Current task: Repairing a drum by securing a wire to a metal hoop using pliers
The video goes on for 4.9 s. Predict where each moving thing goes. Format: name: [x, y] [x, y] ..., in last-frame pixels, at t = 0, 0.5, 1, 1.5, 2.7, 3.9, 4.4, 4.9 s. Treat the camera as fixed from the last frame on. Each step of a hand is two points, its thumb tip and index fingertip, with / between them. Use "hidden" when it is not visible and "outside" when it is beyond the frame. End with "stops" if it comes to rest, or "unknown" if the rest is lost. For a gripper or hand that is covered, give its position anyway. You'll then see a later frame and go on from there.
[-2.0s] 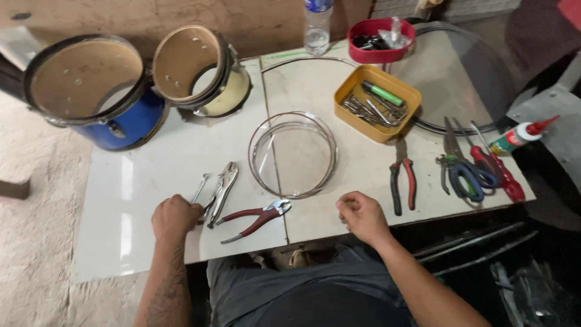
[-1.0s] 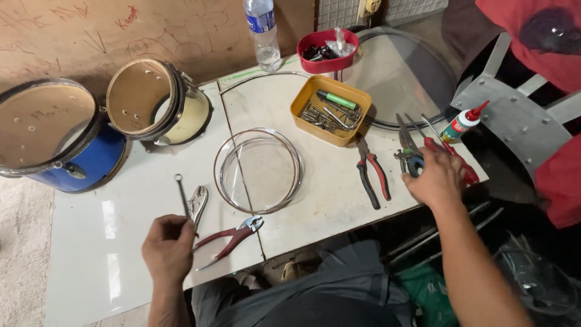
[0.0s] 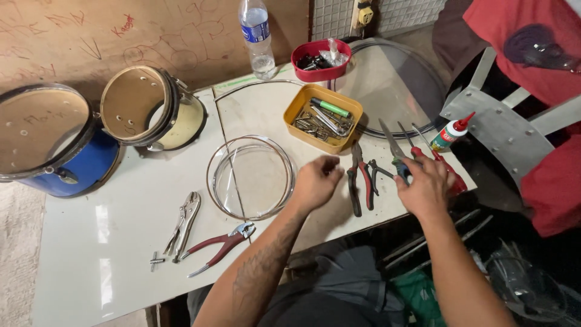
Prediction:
maroon-handled pliers: [224, 244] [224, 244] [224, 244] [224, 244] [220, 248] [181, 221] [183, 233] [183, 233]
small dark metal nippers: [375, 173] [373, 172] [330, 121] [331, 127] stops
left hand: [342, 171]/[339, 161] [285, 237]/[286, 229] [199, 266]/[188, 255] [152, 267]/[149, 258] [214, 265]/[213, 248] [200, 230]/[194, 222] [227, 220]/[222, 215] [230, 229]/[226, 217]
right hand: [398, 179]/[404, 161] [383, 176]/[387, 166] [342, 122]/[346, 112] [306, 155]/[305, 145] [318, 154]/[321, 143] [277, 189]/[295, 170] [285, 190]/[299, 169] [293, 188]/[295, 179]

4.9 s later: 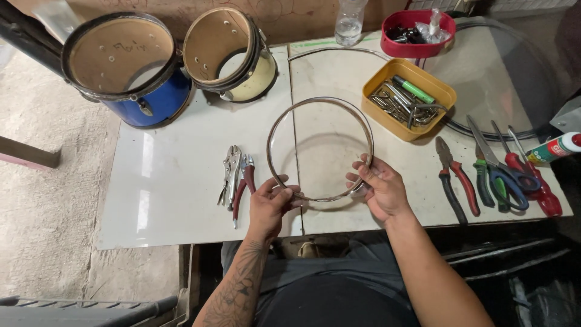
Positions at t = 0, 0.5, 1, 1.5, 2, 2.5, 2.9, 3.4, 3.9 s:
metal hoop with wire and clear drumhead: [320, 149] [320, 149] [325, 146] [323, 146] [322, 145] [321, 140] [331, 139] [325, 152] [327, 163]
left hand: [291, 191]/[287, 178] [290, 190]/[286, 182] [293, 189]/[291, 181] [295, 194]/[295, 186] [294, 190]/[296, 187] [295, 189]/[294, 183] [306, 194]/[303, 183] [303, 205]/[285, 193] [330, 212]/[322, 209]
right hand: [361, 166]/[362, 157] [363, 165]/[364, 158] [367, 162]/[368, 153] [366, 158]/[367, 150] [366, 158]/[366, 150] [345, 195]/[343, 176] [342, 194]/[344, 193] [340, 190]/[345, 194] [336, 199]/[340, 200]

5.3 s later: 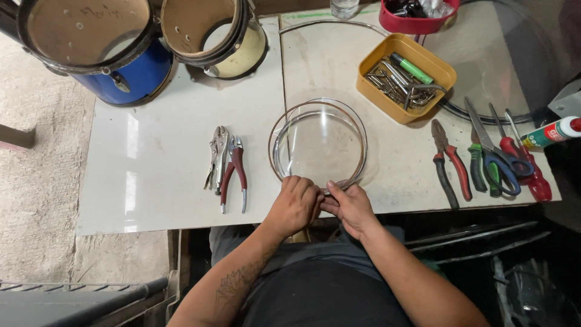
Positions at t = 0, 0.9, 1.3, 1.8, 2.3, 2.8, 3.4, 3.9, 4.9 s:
left hand: [322, 195]/[316, 194] [303, 203]/[288, 191] [309, 213]/[311, 194] [319, 200]/[313, 200] [316, 195]/[308, 200] [317, 195]/[307, 201] [316, 195]/[306, 201] [316, 195]/[306, 201] [273, 168]/[271, 170]
right hand: [326, 183]/[326, 187] [324, 198]/[330, 204] [331, 207]/[329, 196] [322, 203]/[324, 197] [318, 200]/[323, 198] [321, 200]/[322, 197] [321, 206]/[324, 206] [316, 202]/[321, 193] [314, 201]/[317, 200]

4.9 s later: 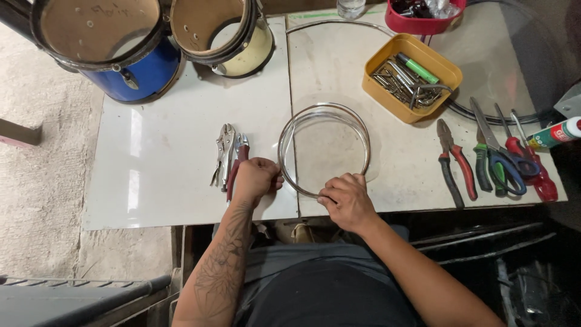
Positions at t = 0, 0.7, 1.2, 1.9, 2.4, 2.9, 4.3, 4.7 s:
metal hoop with wire and clear drumhead: [324, 150] [324, 150] [324, 150] [322, 155] [320, 164] [322, 156] [329, 154] [330, 154]
left hand: [279, 165]/[276, 168] [279, 175]/[278, 174] [313, 195]/[309, 190] [302, 204]/[299, 196] [300, 213]/[297, 219] [306, 205]/[303, 198] [313, 198]/[310, 203] [318, 199]/[309, 210]
right hand: [319, 198]/[323, 198] [313, 196]/[317, 197] [315, 195]/[317, 196] [315, 202]/[318, 199] [313, 211]/[313, 210] [320, 198]/[318, 200] [336, 197]/[328, 202] [334, 200]/[325, 201]

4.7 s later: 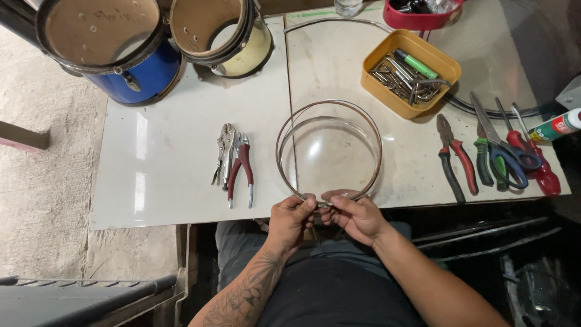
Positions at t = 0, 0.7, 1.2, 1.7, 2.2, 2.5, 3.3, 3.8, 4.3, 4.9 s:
metal hoop with wire and clear drumhead: [329, 152] [345, 152] [351, 143] [349, 144] [345, 146] [352, 139] [354, 130] [345, 130] [332, 134] [329, 142]
silver locking pliers: [225, 154] [225, 154] [225, 150] [225, 151] [214, 145] [222, 156] [261, 191] [266, 187] stops
left hand: [317, 197]/[308, 207] [255, 190]/[245, 184] [237, 178]/[218, 170] [226, 172]/[212, 162] [217, 164]/[208, 158] [224, 173]/[226, 175] [250, 214]/[254, 193] [321, 196]/[308, 180] [314, 177]/[313, 188] [314, 179]/[312, 189]
right hand: [334, 198]/[325, 198] [342, 200]/[335, 193] [346, 193]/[340, 187] [345, 195]/[338, 188] [344, 197]/[337, 191] [350, 191]/[343, 184] [351, 178]/[341, 174] [342, 182]/[335, 176] [329, 186]/[324, 180] [328, 190]/[322, 185]

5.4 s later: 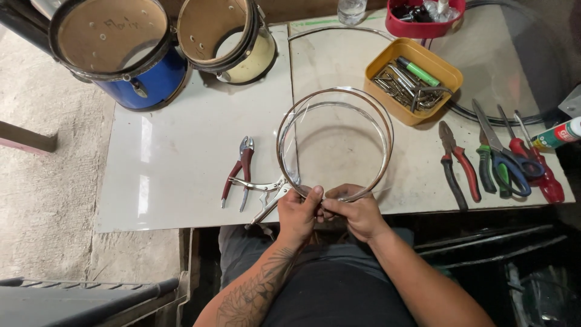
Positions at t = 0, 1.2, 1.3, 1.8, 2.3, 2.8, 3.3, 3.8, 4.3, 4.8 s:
metal hoop with wire and clear drumhead: [335, 144] [348, 138] [348, 139] [345, 137] [338, 141] [336, 141] [337, 135] [343, 135] [342, 135] [350, 140]
silver locking pliers: [270, 193] [277, 191] [278, 192] [308, 214] [311, 213] [310, 214] [311, 211] [316, 212] [315, 214] [316, 217]
left hand: [320, 186]/[317, 198] [268, 200]/[266, 180] [268, 200]/[266, 179] [303, 242]/[311, 232] [310, 234]/[313, 233] [312, 235]/[311, 234] [308, 233]/[308, 228] [313, 235]/[314, 227] [310, 239]/[312, 230] [313, 241]/[317, 234]
right hand: [322, 205]/[325, 199] [340, 187]/[344, 189] [339, 187]/[344, 188] [335, 184]/[339, 189] [328, 190]/[331, 193] [326, 191]/[329, 192] [335, 191]/[327, 193] [338, 186]/[329, 193] [332, 195]/[327, 205] [334, 195]/[328, 204]

